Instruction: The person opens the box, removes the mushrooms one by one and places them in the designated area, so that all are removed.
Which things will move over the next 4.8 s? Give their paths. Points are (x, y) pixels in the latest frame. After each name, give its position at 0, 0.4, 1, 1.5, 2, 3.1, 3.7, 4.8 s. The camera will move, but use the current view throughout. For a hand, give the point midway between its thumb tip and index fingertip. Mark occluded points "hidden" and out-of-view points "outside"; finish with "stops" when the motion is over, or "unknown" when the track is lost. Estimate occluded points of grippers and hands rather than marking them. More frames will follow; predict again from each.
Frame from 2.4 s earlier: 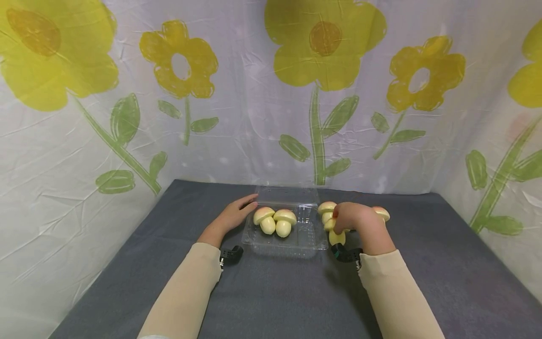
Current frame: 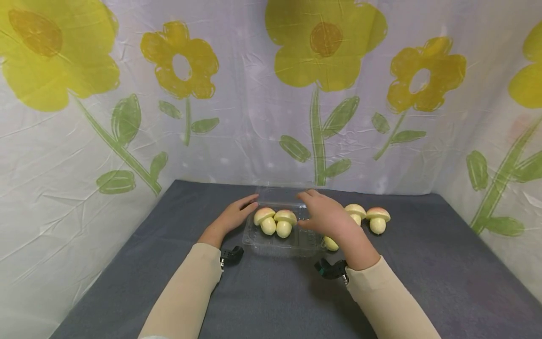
yellow toy mushroom with pinkish cap: (285, 223) (285, 223) (283, 224) (283, 224) (285, 226) (294, 221) (311, 215) (357, 226)
right hand: (291, 210) (279, 219) (276, 223) (278, 222) (282, 219) (293, 217) (310, 208) (354, 222)

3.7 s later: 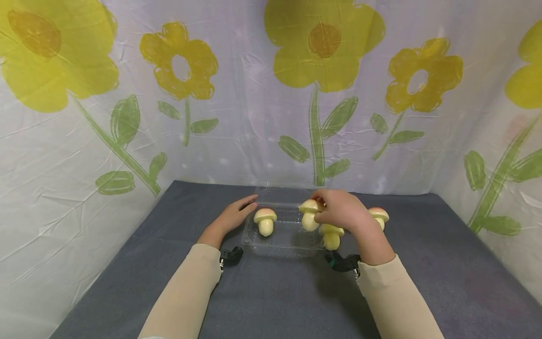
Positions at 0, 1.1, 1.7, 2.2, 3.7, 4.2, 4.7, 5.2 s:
yellow toy mushroom with pinkish cap: (311, 215) (356, 225) (356, 234) stops
right hand: (309, 208) (353, 221) (352, 233) (349, 229) (294, 204) (275, 211) (258, 220) (259, 222)

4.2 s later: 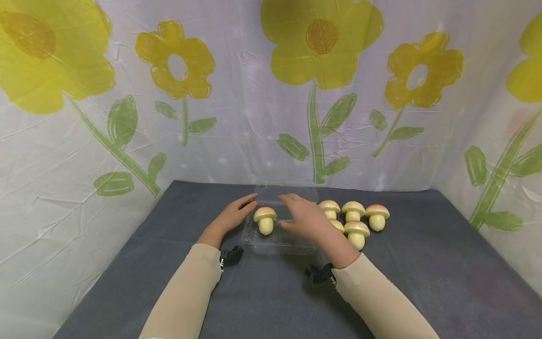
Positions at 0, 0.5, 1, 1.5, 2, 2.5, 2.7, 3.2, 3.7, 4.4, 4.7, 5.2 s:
yellow toy mushroom with pinkish cap: (265, 220) (265, 220) (265, 226) (265, 230) (265, 231) (275, 227) (277, 223) (291, 217) (309, 214) (341, 212) (353, 213) (376, 216)
right hand: (274, 210) (257, 219) (258, 221) (261, 225) (262, 224) (272, 220) (274, 216) (288, 211) (304, 210) (338, 208) (348, 207) (369, 211)

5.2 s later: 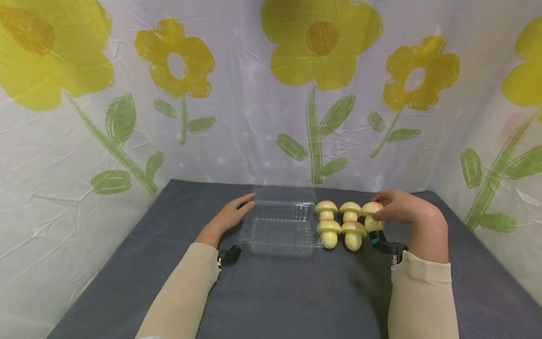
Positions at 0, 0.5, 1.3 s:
yellow toy mushroom with pinkish cap: (373, 217) (380, 234) (378, 237)
right hand: (367, 211) (376, 224) (372, 231)

